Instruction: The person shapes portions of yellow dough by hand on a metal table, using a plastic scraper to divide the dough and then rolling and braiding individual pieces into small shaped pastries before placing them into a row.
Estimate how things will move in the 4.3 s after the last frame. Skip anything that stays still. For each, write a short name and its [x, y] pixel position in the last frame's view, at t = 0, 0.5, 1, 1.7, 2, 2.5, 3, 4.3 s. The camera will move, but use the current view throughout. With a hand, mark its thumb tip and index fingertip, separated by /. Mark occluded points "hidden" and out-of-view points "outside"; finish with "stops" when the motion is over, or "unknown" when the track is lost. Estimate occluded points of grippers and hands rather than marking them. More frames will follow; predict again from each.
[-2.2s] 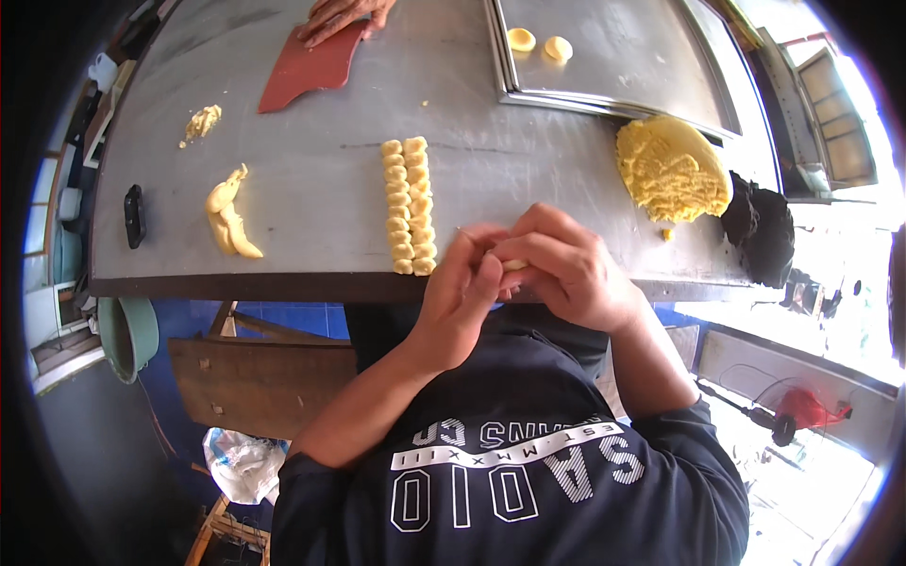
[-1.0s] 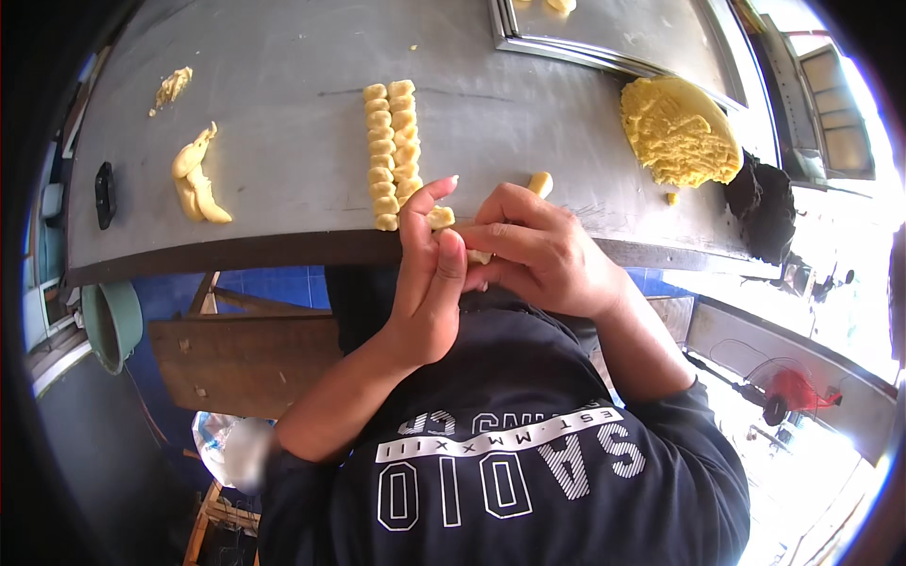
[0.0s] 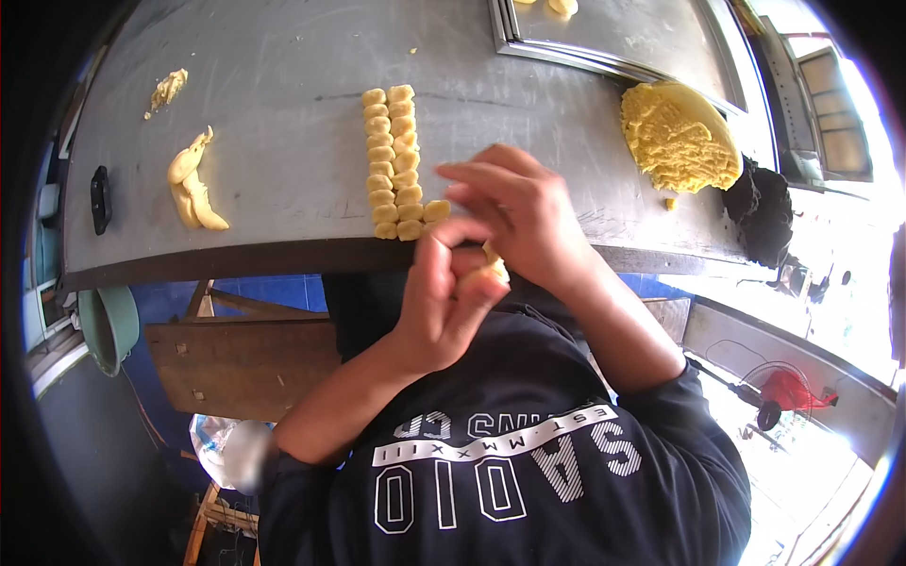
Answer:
short yellow dough rope: [493, 263] [498, 238] [485, 251] [502, 222] [496, 239] [497, 244] hidden [501, 219]
left hand: [489, 288]/[483, 237] [479, 237]/[503, 235] [485, 266]/[486, 291] [481, 226]/[501, 225] [480, 247]/[483, 272] [474, 241]/[484, 204] [473, 212]/[489, 235] [476, 218]/[491, 249]
right hand: [456, 216]/[451, 187] [475, 258]/[492, 230] [429, 179]/[461, 179] [472, 242]/[500, 224] [440, 164]/[479, 167] [454, 162]/[453, 142] [437, 192]/[486, 192] [432, 139]/[469, 137]

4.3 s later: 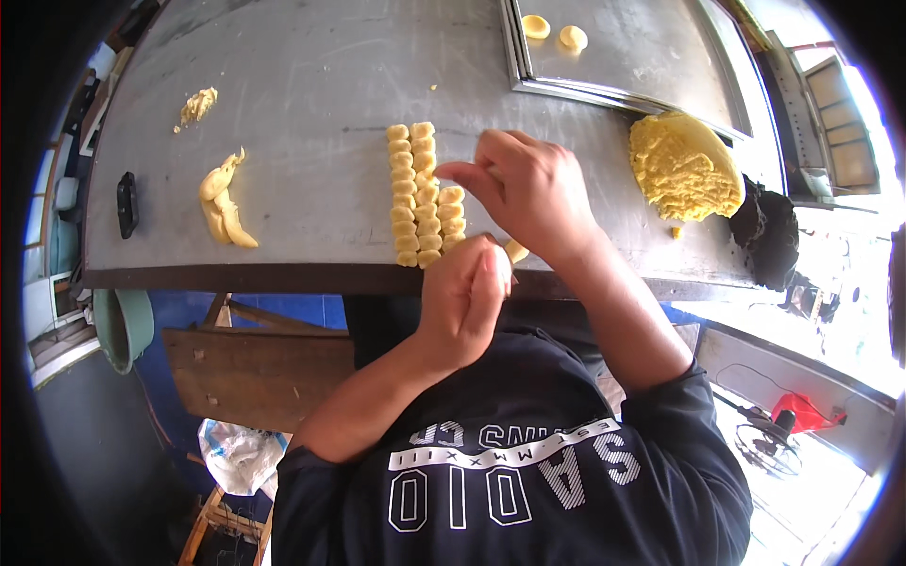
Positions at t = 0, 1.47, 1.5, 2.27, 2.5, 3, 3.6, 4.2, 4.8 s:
short yellow dough rope: [512, 252] hidden hidden hidden hidden [497, 236] [493, 270] [489, 303] [479, 323]
left hand: [490, 251]/[503, 278] [530, 267]/[534, 267] [532, 267]/[536, 259] [484, 222]/[501, 251] [524, 247]/[528, 267] [469, 192]/[482, 167] [522, 235]/[527, 263] [480, 259]/[500, 230] [478, 315]/[476, 337]
right hand: [450, 175]/[485, 173] [450, 158]/[447, 151] [450, 159]/[446, 150] [446, 148]/[488, 168] [443, 140]/[457, 135] [494, 219]/[494, 198] [445, 121]/[463, 118] [497, 294]/[494, 256] [474, 247]/[506, 251]

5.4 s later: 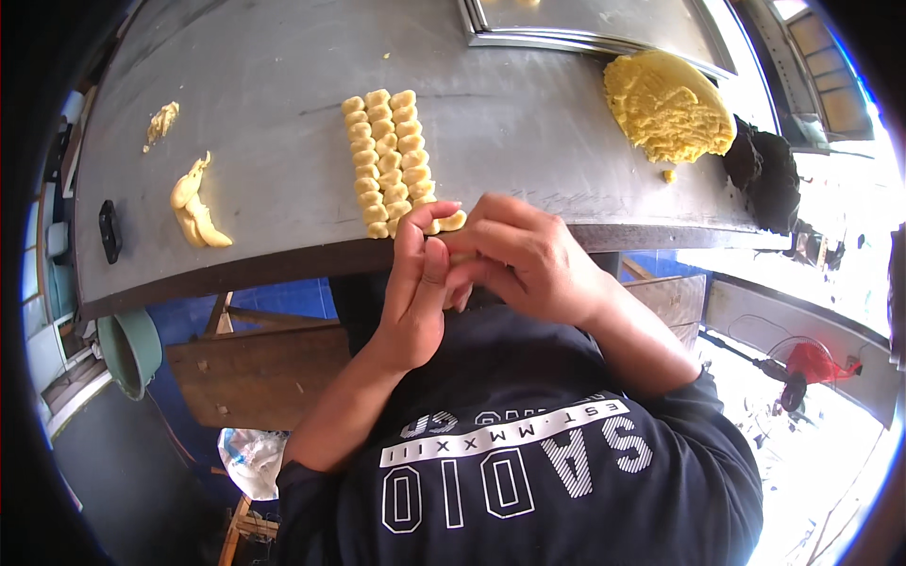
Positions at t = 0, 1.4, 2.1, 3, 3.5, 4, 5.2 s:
short yellow dough rope: [456, 276] [472, 238] [466, 261] [447, 258] [438, 221] [448, 208] hidden
thick yellow dough strip: [193, 205] [193, 205] [193, 205] [193, 205] [193, 205] [193, 205] [225, 189]
left hand: [432, 239]/[461, 219] [459, 238]/[487, 248] [446, 247]/[467, 264] [435, 239]/[448, 280] [422, 213]/[447, 188] [438, 222]/[461, 253] [224, 206]/[203, 191]
right hand: [458, 269]/[453, 233] [431, 255]/[473, 229] [446, 178]/[444, 167] [435, 160]/[467, 157] [451, 225]/[443, 194] [410, 173]/[460, 170] [422, 171]/[408, 135]

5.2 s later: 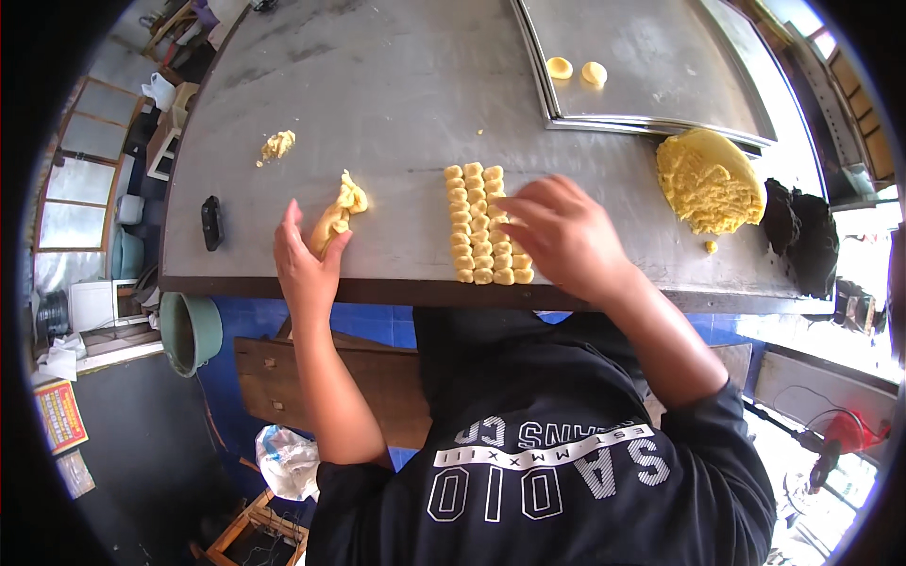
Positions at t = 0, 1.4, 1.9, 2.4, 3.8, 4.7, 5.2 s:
thick yellow dough strip: [337, 215] [313, 193] [344, 203] [360, 224] [632, 258] [609, 267] [585, 254]
left hand: [334, 229]/[318, 212] [308, 153]/[284, 125] [350, 191]/[330, 154] [365, 233]/[357, 204] [571, 222]/[596, 229] [567, 241]/[588, 263] [553, 248]/[578, 257]
right hand: [507, 233]/[498, 202] [322, 182]/[321, 133] [353, 230]/[347, 166] [388, 222]/[381, 192] [606, 256]/[607, 219] [576, 273]/[582, 239] [532, 268]/[567, 245]

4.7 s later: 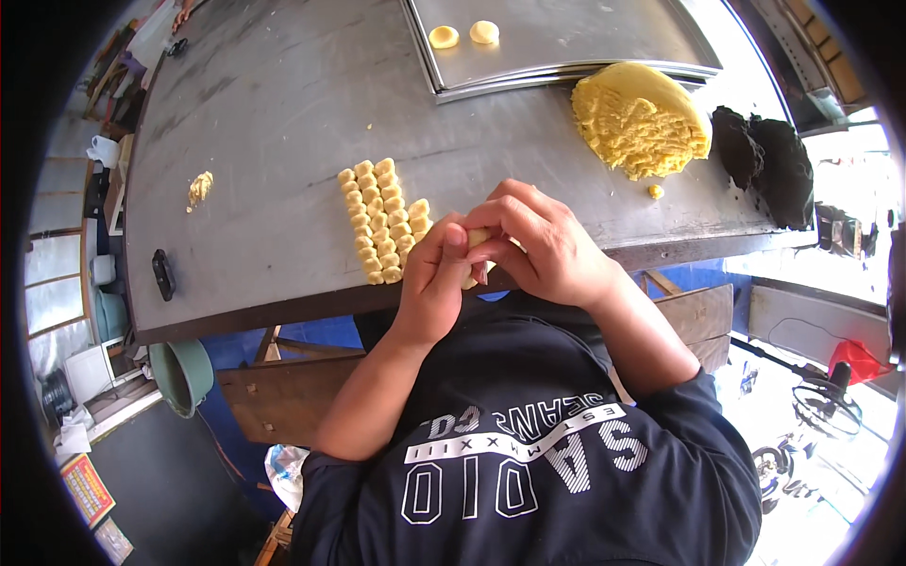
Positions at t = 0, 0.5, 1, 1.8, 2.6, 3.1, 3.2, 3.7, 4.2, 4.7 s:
thick yellow dough strip: [478, 255] [467, 249] [481, 249] [463, 265] [466, 253] [479, 245] [485, 243] [464, 247] [464, 253] [491, 231]
left hand: [452, 228]/[490, 244] [439, 238]/[476, 240] [454, 257]/[468, 280] [437, 223]/[467, 238] [413, 218]/[437, 194] [444, 237]/[462, 263] [448, 237]/[464, 266] [418, 212]/[437, 189] [435, 215]/[462, 214] [501, 271]/[497, 276]
right hand: [474, 258]/[468, 222] [420, 265]/[454, 232] [421, 188]/[435, 175] [407, 207]/[445, 211] [430, 218]/[426, 198] [397, 167]/[444, 170] [404, 157]/[434, 157] [423, 209]/[421, 192] [393, 210]/[442, 202] [412, 151]/[417, 152]

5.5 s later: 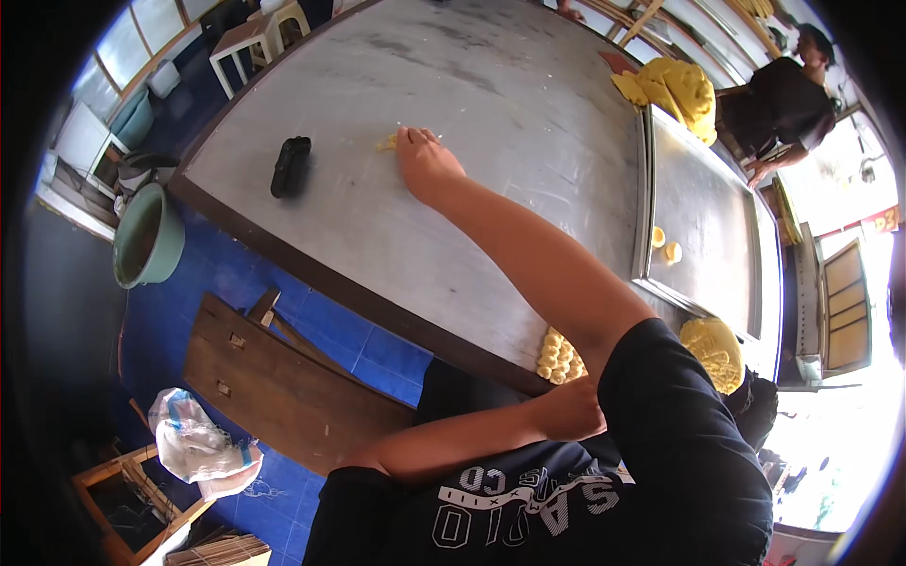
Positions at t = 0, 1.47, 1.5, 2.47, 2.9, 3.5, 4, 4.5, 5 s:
thick yellow dough strip: hidden [616, 388] [617, 388] [634, 410] [619, 410] [602, 417] stops
small clump of dough scraps: [396, 141] [474, 283] stops
small yellow dough piece: hidden hidden hidden hidden hidden [584, 385] [605, 390] stops
left hand: [612, 419]/[613, 408] [618, 436]/[612, 424] [619, 431]/[614, 419] [624, 411]/[623, 415] [607, 416]/[607, 425] [595, 433]/[583, 442] [607, 409]/[609, 402] [596, 413]/[583, 428] [607, 404]/[601, 383]
right hand: [407, 166]/[404, 132] [510, 289]/[494, 272] [528, 285]/[516, 265] [618, 426]/[632, 409] [601, 409]/[614, 409] [586, 388]/[592, 378] [599, 422]/[614, 404] [599, 368]/[607, 382] [607, 397]/[613, 381]

